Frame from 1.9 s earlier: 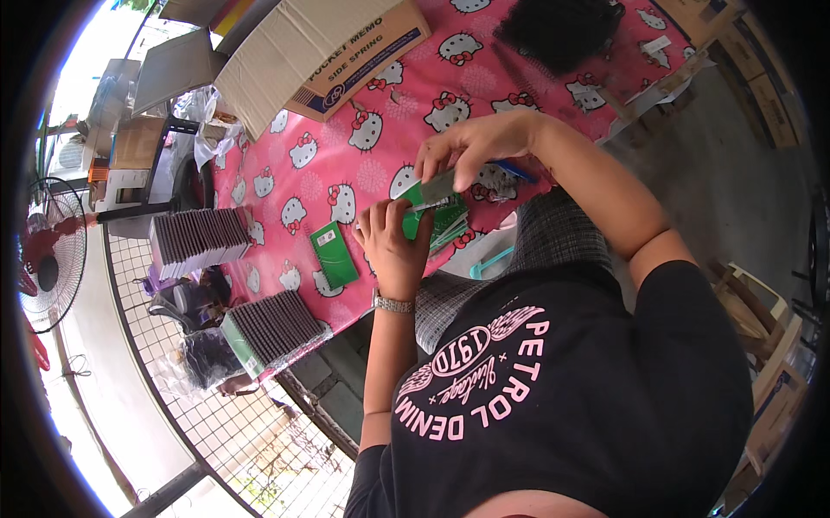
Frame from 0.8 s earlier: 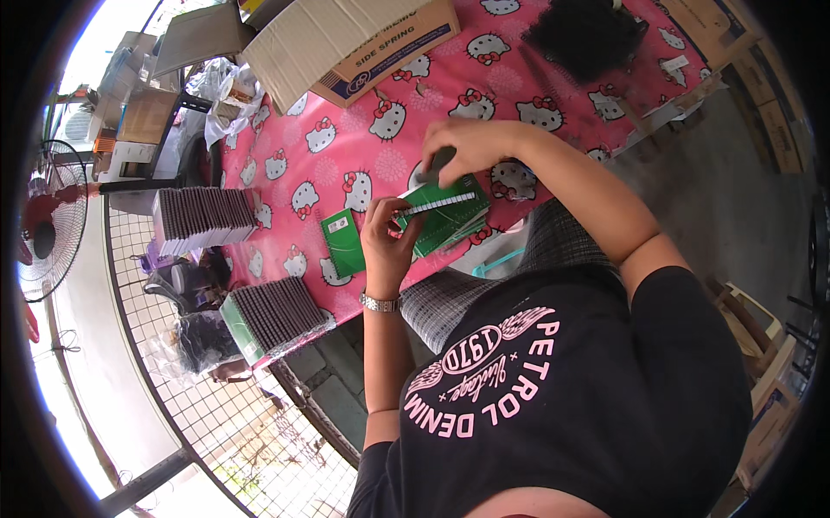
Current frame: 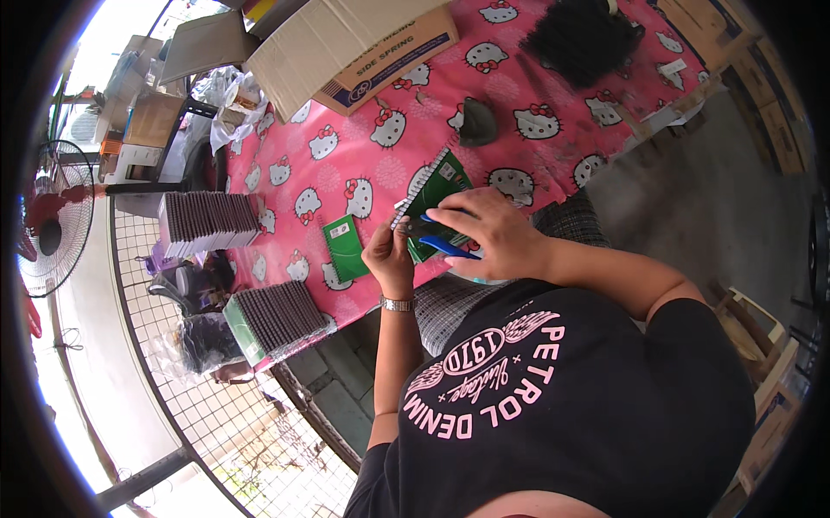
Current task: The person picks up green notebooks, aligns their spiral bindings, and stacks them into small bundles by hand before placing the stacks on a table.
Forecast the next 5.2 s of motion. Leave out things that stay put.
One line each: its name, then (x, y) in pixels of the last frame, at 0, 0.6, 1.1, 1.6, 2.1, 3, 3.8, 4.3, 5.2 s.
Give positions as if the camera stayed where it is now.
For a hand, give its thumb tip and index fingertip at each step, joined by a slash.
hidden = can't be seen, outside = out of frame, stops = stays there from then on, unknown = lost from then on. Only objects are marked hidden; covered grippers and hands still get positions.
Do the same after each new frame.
blue-handled pliers: (438, 236) (505, 168) (529, 163) stops
green pocket notebook: (434, 197) (367, 224) (360, 246) (350, 248) stops
black spiral coil: hidden hidden hidden (529, 57) (507, 85) hidden hidden hidden (466, 208)
left hand: (399, 219)/(403, 214) (338, 239)/(339, 226) (354, 219)/(344, 199) (453, 241)/(454, 222) (452, 252)/(459, 228) (415, 208)/(418, 190) (414, 211)/(416, 193) (438, 210)/(433, 200) (453, 216)/(447, 201)
right hand: (457, 258)/(439, 211) (512, 193)/(506, 155) (533, 89)/(536, 71) (556, 81)/(545, 58) (523, 97)/(516, 76) (479, 231)/(475, 223) (454, 220)/(452, 213) (475, 221)/(474, 171) (475, 210)/(462, 200)

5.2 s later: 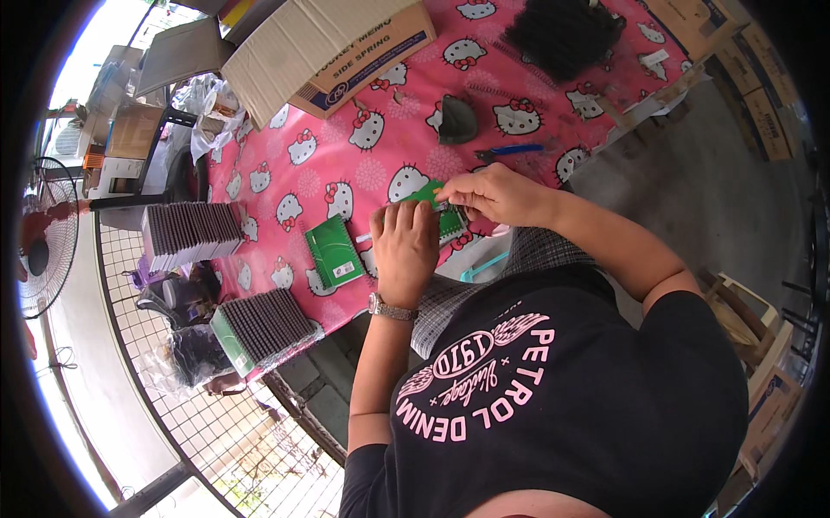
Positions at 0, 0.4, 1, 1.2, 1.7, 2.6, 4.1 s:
dark grey-green rubber pad: (456, 120) (456, 120) (440, 184) (436, 185) (417, 203) (443, 135) (443, 135)
blue-handled pliers: (506, 155) (506, 155) (506, 155) (506, 155) (506, 155) (488, 190) (501, 174)
green pocket notebook: (434, 211) (411, 211) (421, 216) (421, 215) (415, 225) (411, 207) (331, 252)
black spiral coil: (447, 207) (443, 212) (437, 218) (430, 213) (421, 205) (405, 192) hidden
left hand: (435, 216)/(429, 201) (444, 223)/(438, 205) (429, 229)/(410, 215) (412, 229)/(398, 218) (400, 229)/(389, 216) (385, 221)/(373, 213) (442, 247)/(443, 228)
right hand: (457, 209)/(444, 199) (450, 214)/(446, 194) (467, 199)/(430, 197) (457, 199)/(426, 194) (435, 208)/(407, 201) (496, 212)/(491, 169) (506, 96)/(497, 81)

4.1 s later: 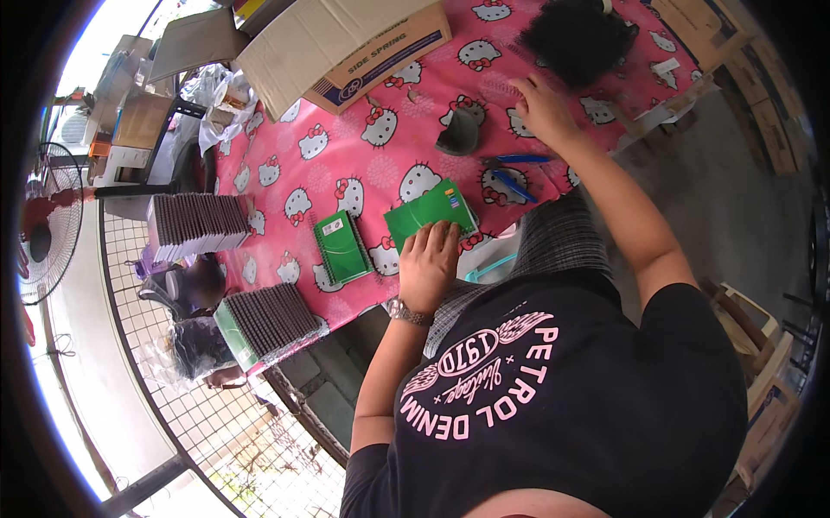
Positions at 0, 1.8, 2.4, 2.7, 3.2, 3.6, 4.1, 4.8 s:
dark grey-green rubber pad: (458, 133) (458, 133) (460, 133) (434, 174) (439, 191) (430, 197) (461, 130) (467, 134)
blue-handled pliers: (514, 172) (514, 172) (514, 172) (514, 172) (514, 172) (514, 172) (514, 172) (420, 251)
green pocket notebook: (429, 214) (451, 212) (453, 209) (444, 215) (441, 218) (437, 221) (435, 209) (419, 195)
black spiral coil: (499, 88) (453, 199) (444, 204) (440, 206) (434, 210) (433, 211) (433, 200) (407, 185)
left hand: (454, 245)/(456, 226) (446, 206)/(432, 194) (440, 216)/(434, 202) (430, 225)/(414, 215) (418, 222)/(403, 211) (414, 222)/(402, 211) (408, 219)/(398, 208) (394, 221)/(386, 209)
right hand: (523, 99)/(515, 83) (455, 209)/(441, 189) (448, 166)/(443, 141) (453, 187)/(433, 177) (460, 198)/(434, 183) (443, 205)/(417, 195) (454, 151)/(447, 111) (440, 262)/(418, 223)

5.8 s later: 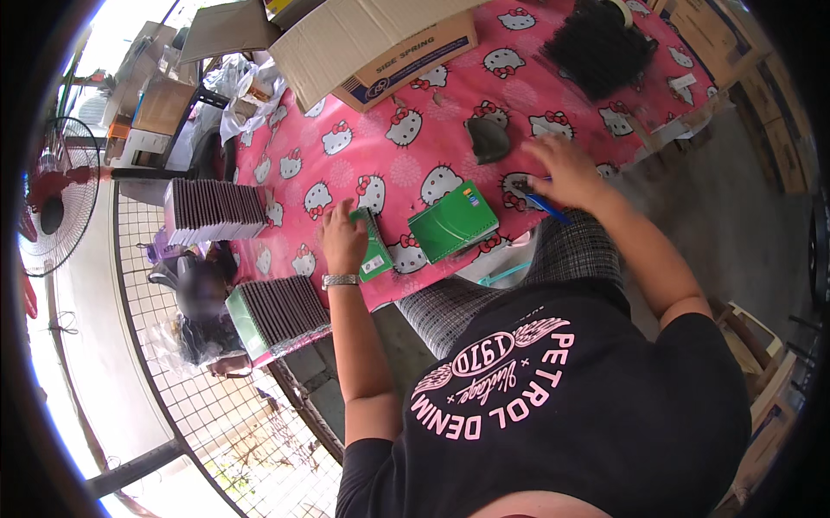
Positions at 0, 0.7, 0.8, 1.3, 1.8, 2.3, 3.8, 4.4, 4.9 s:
dark grey-green rubber pad: (486, 140) (486, 140) (486, 140) (486, 140) (486, 140) (486, 140) (481, 187) (448, 198) (476, 141)
blue-handled pliers: (538, 196) (561, 182) stops
green pocket notebook: (453, 220) (453, 220) (455, 214) (467, 210) (468, 211) (469, 213) (460, 218) (455, 220) (454, 213)
black spiral coil: hidden (568, 99) (538, 124) (492, 188) (482, 196) (476, 201) (463, 210) (455, 213) (454, 204)
left hand: (355, 220)/(350, 205) (452, 238)/(445, 211) (471, 247)/(474, 223) (463, 210)/(444, 201) (469, 207)/(450, 200) (461, 211)/(456, 199) (442, 223)/(429, 208) (435, 223)/(423, 205) (428, 217)/(419, 205)
right hand: (539, 172)/(533, 145) (559, 103)/(554, 90) (542, 128)/(527, 110) (489, 194)/(476, 180) (488, 202)/(478, 190) (486, 204)/(477, 189) (502, 198)/(464, 191) (474, 207)/(437, 202) (478, 163)/(467, 133)

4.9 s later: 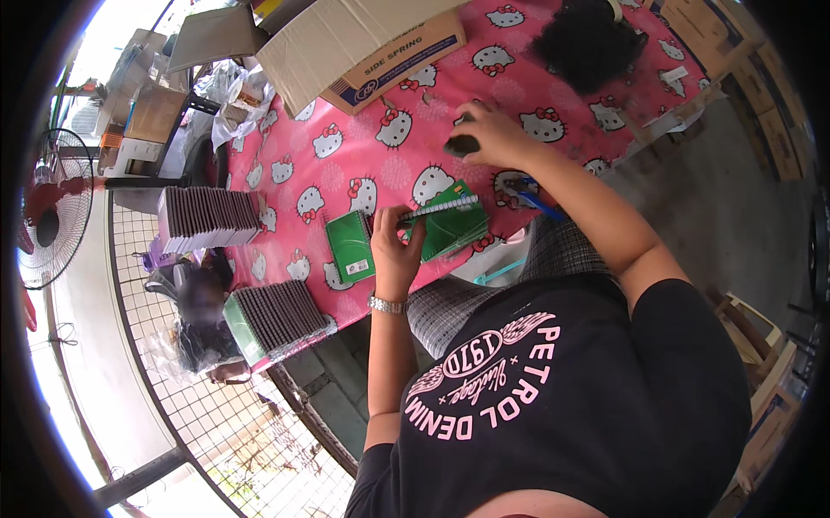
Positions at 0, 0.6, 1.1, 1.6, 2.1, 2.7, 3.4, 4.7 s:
blue-handled pliers: (534, 198) (483, 238) (429, 238) (508, 192) (526, 197) stops
green pocket notebook: (442, 216) (437, 210) (434, 196) (347, 246) stops
black spiral coil: (442, 207) (426, 184) (422, 188) hidden hidden hidden hidden hidden
black spiral coil: hidden hidden hidden hidden hidden (539, 81) (465, 197) (466, 209)
left hand: (417, 221)/(407, 210) (405, 220)/(395, 211) (406, 227)/(400, 218) (333, 269)/(328, 267) (459, 243)/(457, 229) (451, 215)/(428, 204) (458, 209)/(439, 208) (458, 221)/(448, 204)
right hand: (465, 164)/(452, 135) (485, 251)/(471, 215) (438, 251)/(421, 223) (498, 207)/(495, 185) (533, 80)/(536, 77) (524, 68)/(510, 67) (471, 192)/(457, 187) (467, 218)/(458, 199)

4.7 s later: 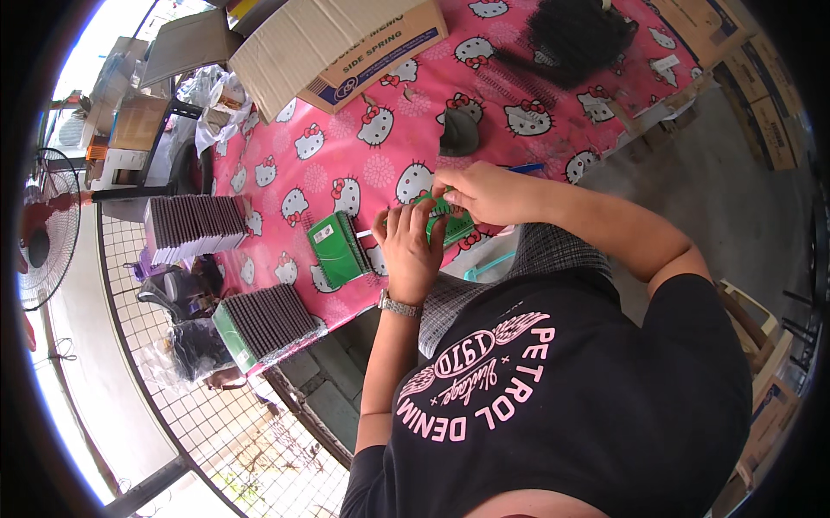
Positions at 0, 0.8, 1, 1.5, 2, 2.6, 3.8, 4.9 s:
dark grey-green rubber pad: (458, 132) (450, 185) (453, 178) (447, 182) (444, 202) (447, 135) (449, 129) (428, 196)
blue-handled pliers: (521, 170) (521, 170) (521, 170) (521, 170) (521, 170) (521, 170) (442, 210) (511, 175)
black spiral coil: (450, 207) (445, 221) (445, 215) (437, 210) (432, 207) (427, 204) (422, 188) (434, 210)
left hand: (442, 219)/(431, 202) (444, 229)/(424, 217) (435, 228)/(418, 215) (414, 226)/(402, 217) (431, 225)/(407, 218) (419, 217)/(401, 215) (414, 204)/(407, 196) (410, 222)/(398, 209)
right hand: (451, 216)/(442, 197) (467, 203)/(433, 199) (467, 211)/(436, 203) (456, 192)/(431, 189) (458, 217)/(436, 209) (440, 152)/(430, 118) (452, 225)/(449, 194) (449, 201)/(420, 197)

